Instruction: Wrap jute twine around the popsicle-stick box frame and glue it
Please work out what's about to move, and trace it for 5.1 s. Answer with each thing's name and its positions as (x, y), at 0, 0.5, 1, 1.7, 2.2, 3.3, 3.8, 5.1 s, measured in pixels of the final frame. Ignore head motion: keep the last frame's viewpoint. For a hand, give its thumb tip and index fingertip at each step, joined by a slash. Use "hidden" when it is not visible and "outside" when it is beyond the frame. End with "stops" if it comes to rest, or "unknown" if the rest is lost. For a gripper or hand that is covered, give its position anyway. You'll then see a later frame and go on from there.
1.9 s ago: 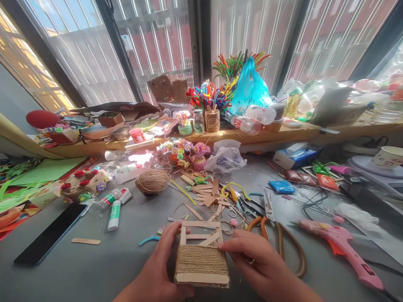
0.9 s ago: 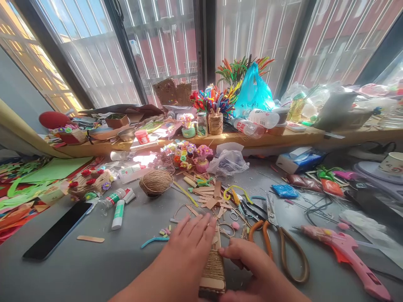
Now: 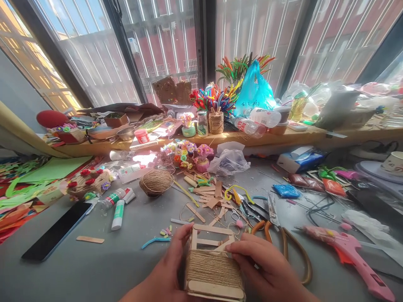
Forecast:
twine-wrapped popsicle-stick box frame: (213, 266) (206, 266) (211, 272) (212, 260) (203, 255) (204, 251) (215, 261) (213, 257)
left hand: outside/(191, 226) outside/(184, 228) (200, 289)/(210, 232) outside/(197, 218) (186, 283)/(183, 225) (186, 277)/(197, 242) (214, 301)/(232, 235) (195, 299)/(191, 220)
right hand: (235, 254)/(227, 256) (239, 263)/(225, 262) (235, 263)/(218, 262) (237, 252)/(227, 254) (232, 264)/(226, 254) (226, 297)/(218, 257) (225, 269)/(220, 258) (239, 251)/(228, 248)

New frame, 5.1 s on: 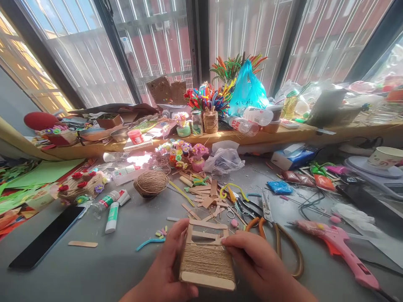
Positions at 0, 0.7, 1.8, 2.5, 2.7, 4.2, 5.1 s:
twine-wrapped popsicle-stick box frame: (208, 257) (200, 259) (207, 260) (199, 248) (198, 248) (200, 253) (202, 258)
left hand: (189, 299)/(186, 220) (188, 295)/(193, 249) (202, 298)/(191, 216) (189, 281)/(188, 218) (191, 278)/(188, 218) (193, 294)/(183, 218) (202, 292)/(207, 228)
right hand: (234, 249)/(222, 247) (226, 285)/(224, 245) (232, 246)/(223, 248) (225, 258)/(220, 243) (219, 291)/(219, 241) (225, 267)/(220, 246) (229, 238)/(225, 244)

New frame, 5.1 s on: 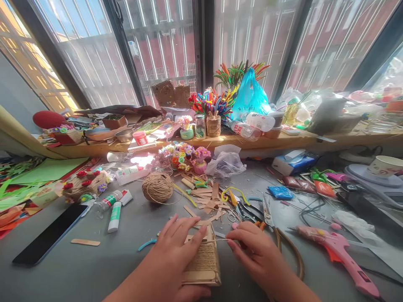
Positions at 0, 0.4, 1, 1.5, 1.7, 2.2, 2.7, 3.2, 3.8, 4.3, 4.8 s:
twine-wrapped popsicle-stick box frame: (204, 258) (199, 255) (209, 272) (214, 278) (216, 279) (217, 280) (216, 280) (209, 282) (212, 279) (212, 275) (210, 268)
left hand: (203, 293)/(209, 229) (198, 284)/(199, 225) (203, 289)/(216, 245) (201, 268)/(219, 257) (203, 268)/(218, 258) (202, 267)/(219, 259) (205, 268)/(218, 258) outside/(218, 245) (209, 301)/(220, 246) (207, 297)/(219, 243) (202, 297)/(215, 237)
right hand: (231, 240)/(226, 246) (231, 236)/(224, 227) (233, 225)/(228, 227) (214, 239)/(205, 236) (213, 235)/(209, 240) (214, 191)/(218, 198) (236, 190)/(241, 183) (214, 258)/(204, 233) (217, 262)/(207, 230) (218, 256)/(210, 236) (224, 245)/(212, 232)

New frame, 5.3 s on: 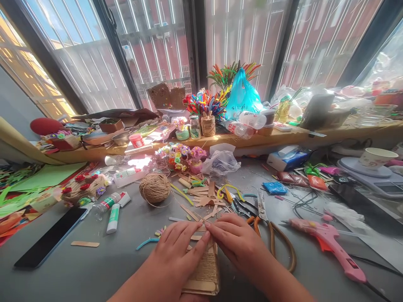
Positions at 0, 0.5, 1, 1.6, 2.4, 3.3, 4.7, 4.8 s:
twine-wrapped popsicle-stick box frame: (205, 266) (199, 258) (197, 257) (196, 243) (193, 242) (201, 243) (191, 244) (190, 244)
left hand: (200, 295)/(210, 234) (196, 284)/(204, 228) (196, 289)/(198, 228) (184, 271)/(174, 215) (184, 271)/(177, 212) (201, 268)/(181, 211) (165, 254)/(168, 213) (155, 228)/(158, 210)
right hand: (215, 236)/(200, 227) (215, 248)/(207, 247) (214, 241)/(207, 246) (217, 231)/(207, 234) (205, 272)/(208, 242) (221, 239)/(211, 234) (205, 268)/(208, 237) (207, 268)/(208, 237)

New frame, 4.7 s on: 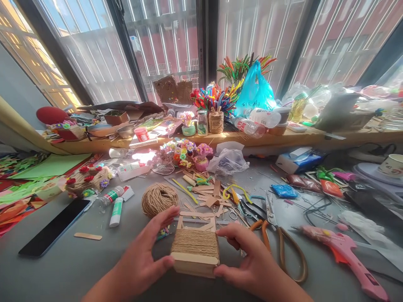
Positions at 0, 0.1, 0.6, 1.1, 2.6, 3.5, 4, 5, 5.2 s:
twine-wrapped popsicle-stick box frame: (196, 244) (195, 244) (197, 246) (197, 246) (201, 247) (201, 246) (203, 248) (204, 252) (200, 246)
ball of jute twine: (160, 201) (160, 201) (152, 188) hidden (155, 177) stops
left hand: (170, 254)/(173, 210) (160, 226)/(163, 207) (146, 178)/(144, 176) unknown
right hand: (210, 271)/(214, 238) (212, 270)/(214, 238) (220, 268)/(216, 239) (219, 269)/(215, 239) (229, 234)/(218, 235) (216, 271)/(213, 238) (228, 237)/(218, 238) (227, 265)/(219, 237) (229, 271)/(219, 234)

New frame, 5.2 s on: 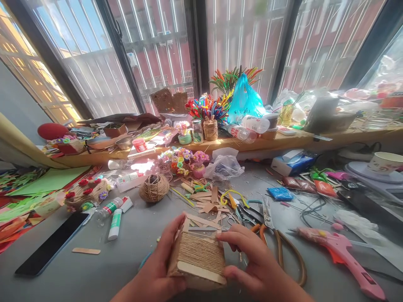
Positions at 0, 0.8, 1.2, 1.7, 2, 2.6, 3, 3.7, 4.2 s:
twine-wrapped popsicle-stick box frame: (198, 253) (195, 251) (199, 257) (191, 253) (184, 246) (188, 250) (194, 251) (202, 253) (193, 253)
left hand: (181, 282)/(181, 216) (182, 274)/(175, 237) (196, 299)/(202, 220) (178, 274)/(181, 213) (163, 267)/(168, 214) (172, 276)/(173, 219) (200, 288)/(194, 203) (188, 285)/(188, 219) (178, 283)/(182, 217)
right hand: (226, 276)/(216, 240) (213, 283)/(214, 245) (211, 293)/(211, 249) (226, 241)/(213, 235) (222, 249)/(216, 234) (209, 273)/(208, 237) (205, 276)/(205, 242) (223, 238)/(218, 242) (216, 283)/(214, 246)

